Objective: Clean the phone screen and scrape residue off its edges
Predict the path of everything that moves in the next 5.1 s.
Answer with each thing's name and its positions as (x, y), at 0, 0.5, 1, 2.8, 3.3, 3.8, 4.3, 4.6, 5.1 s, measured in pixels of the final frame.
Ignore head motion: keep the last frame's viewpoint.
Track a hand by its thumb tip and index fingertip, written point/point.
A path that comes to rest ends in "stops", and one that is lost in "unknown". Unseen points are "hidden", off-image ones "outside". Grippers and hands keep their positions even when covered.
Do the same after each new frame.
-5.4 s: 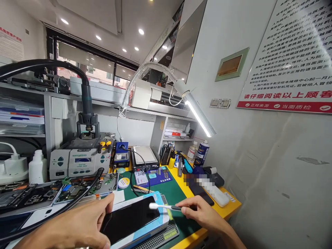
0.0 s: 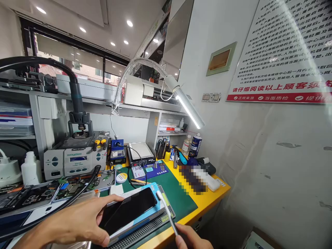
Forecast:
white and gray toothbrush: hidden hidden (170, 200) (161, 185) (160, 185) (159, 174) (156, 174) (149, 176) (134, 184)

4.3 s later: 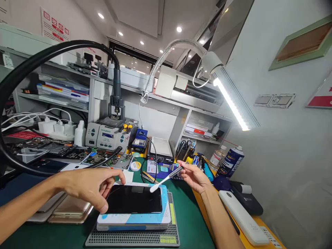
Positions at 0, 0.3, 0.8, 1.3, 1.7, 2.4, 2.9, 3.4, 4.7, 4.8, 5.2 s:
white and gray toothbrush: (168, 177) (160, 176) (142, 178) (148, 179) (175, 176) (146, 178) (143, 180) (159, 178) (143, 183) (146, 181) (151, 180)
right hand: (180, 162)/(178, 162) (173, 162)/(174, 170) (160, 168)/(165, 181) (165, 167)/(176, 180) (185, 159)/(184, 167) (164, 167)/(173, 180) (159, 171)/(168, 187) (172, 167)/(182, 177) (159, 172)/(171, 183) (160, 170)/(173, 181) (164, 169)/(175, 180)

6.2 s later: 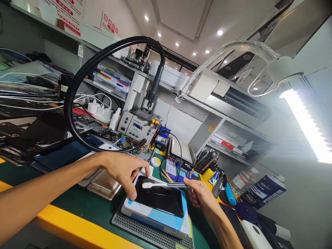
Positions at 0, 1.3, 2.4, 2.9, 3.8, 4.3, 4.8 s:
white and gray toothbrush: (167, 185) (164, 184) (163, 181) (169, 182) (167, 181) (169, 183) (161, 181)
left hand: (130, 203)/(147, 179) (128, 204)/(148, 179) (125, 204)/(148, 178) stops
right hand: (183, 177)/(193, 192) (183, 176)/(191, 190) (182, 174)/(189, 190) (188, 172)/(195, 189) (187, 173)/(192, 189) (185, 173)/(193, 189) (181, 176)/(187, 191)

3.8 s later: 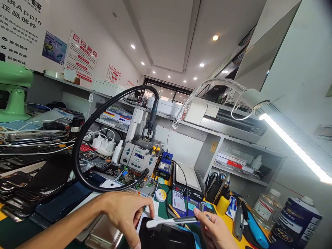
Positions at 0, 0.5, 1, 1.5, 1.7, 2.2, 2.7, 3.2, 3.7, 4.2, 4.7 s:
white and gray toothbrush: (174, 221) (178, 223) (168, 221) (180, 221) (172, 222) (181, 226) (174, 229) (175, 228) (170, 229) (184, 233) (206, 192)
left hand: outside/(151, 220) outside/(152, 219) outside/(152, 220) outside/(152, 220) outside/(152, 220) outside/(152, 220) outside/(152, 220) outside/(152, 219) outside/(151, 220) (138, 243)/(151, 217) outside/(150, 219)
right hand: (195, 207)/(206, 228) (193, 207)/(207, 228) (189, 212)/(200, 232) (196, 207)/(211, 227) (191, 210)/(206, 231) (196, 210)/(211, 228) (192, 217)/(209, 236) (192, 217)/(208, 235) (191, 218)/(206, 236) (201, 208)/(204, 220) (221, 199)/(215, 203)

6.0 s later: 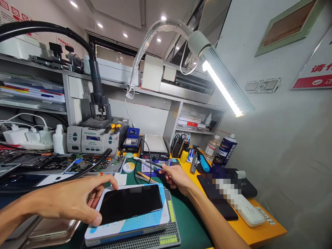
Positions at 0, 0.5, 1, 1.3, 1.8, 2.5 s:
right hand: (163, 164)/(161, 173) (164, 165)/(164, 174) (164, 166)/(163, 174) (165, 168)/(165, 174) (164, 171)/(165, 176) (158, 179)/(164, 182)

